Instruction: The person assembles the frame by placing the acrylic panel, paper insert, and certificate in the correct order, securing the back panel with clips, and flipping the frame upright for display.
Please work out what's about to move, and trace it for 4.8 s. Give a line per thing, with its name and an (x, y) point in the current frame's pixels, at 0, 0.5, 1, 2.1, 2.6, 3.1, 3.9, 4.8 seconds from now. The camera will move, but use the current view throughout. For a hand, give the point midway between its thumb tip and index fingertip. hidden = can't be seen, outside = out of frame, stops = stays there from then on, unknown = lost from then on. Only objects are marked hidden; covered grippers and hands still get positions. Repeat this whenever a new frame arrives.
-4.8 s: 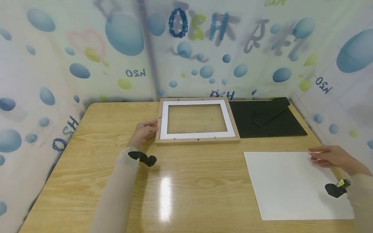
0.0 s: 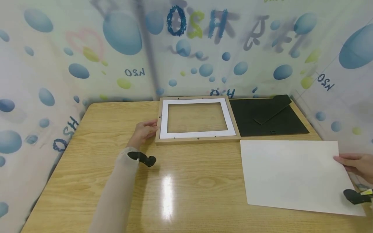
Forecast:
white paper sheet: hidden hidden (286, 152) hidden (237, 111) (214, 106) (197, 113) (195, 117)

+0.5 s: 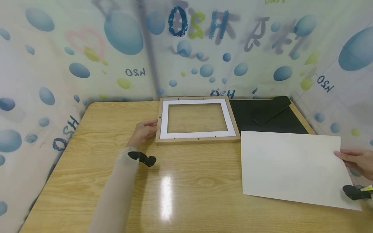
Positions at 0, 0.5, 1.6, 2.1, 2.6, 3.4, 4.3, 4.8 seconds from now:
white paper sheet: hidden (286, 153) hidden (238, 111) (215, 107) (198, 113) (195, 117) (195, 117)

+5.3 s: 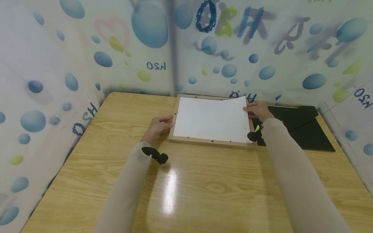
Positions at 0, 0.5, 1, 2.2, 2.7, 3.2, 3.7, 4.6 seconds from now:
right hand: (242, 107) (242, 109) (242, 109) (263, 107) (278, 109) (291, 114) (303, 118) (311, 122)

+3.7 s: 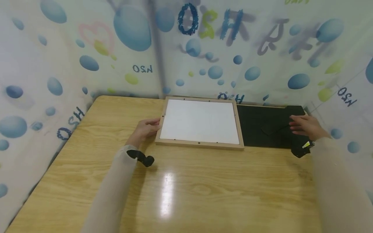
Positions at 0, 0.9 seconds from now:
right hand: (287, 117) (297, 122)

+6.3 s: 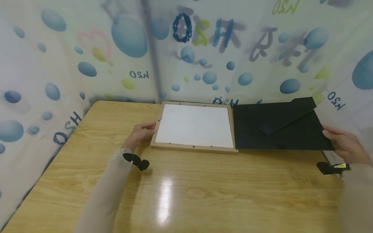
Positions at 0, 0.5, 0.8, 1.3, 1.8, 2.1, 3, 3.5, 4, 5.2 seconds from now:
black back panel with stand: (279, 126) (267, 127) (257, 127) (254, 126) (241, 123) (230, 123) (208, 120) (200, 120) (198, 121) (195, 122)
right hand: (321, 126) (304, 130) (294, 130) (291, 130) (275, 127) (264, 126) (241, 122) (231, 121) (229, 122) (228, 125)

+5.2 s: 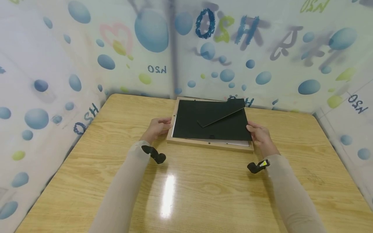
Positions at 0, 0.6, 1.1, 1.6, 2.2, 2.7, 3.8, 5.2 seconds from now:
wooden picture frame with white mat: (210, 123) (210, 123) (210, 123) (210, 123) (210, 123) (210, 123) (212, 139) (209, 163)
black back panel with stand: (211, 120) (210, 121) (211, 122) (210, 121) (210, 122) (210, 122) (212, 138) (209, 163)
left hand: (168, 122) (168, 121) (168, 121) (168, 122) (169, 122) (168, 122) (166, 139) (162, 152)
right hand: (245, 123) (242, 125) (242, 126) (241, 126) (241, 127) (243, 127) (248, 142) (249, 154)

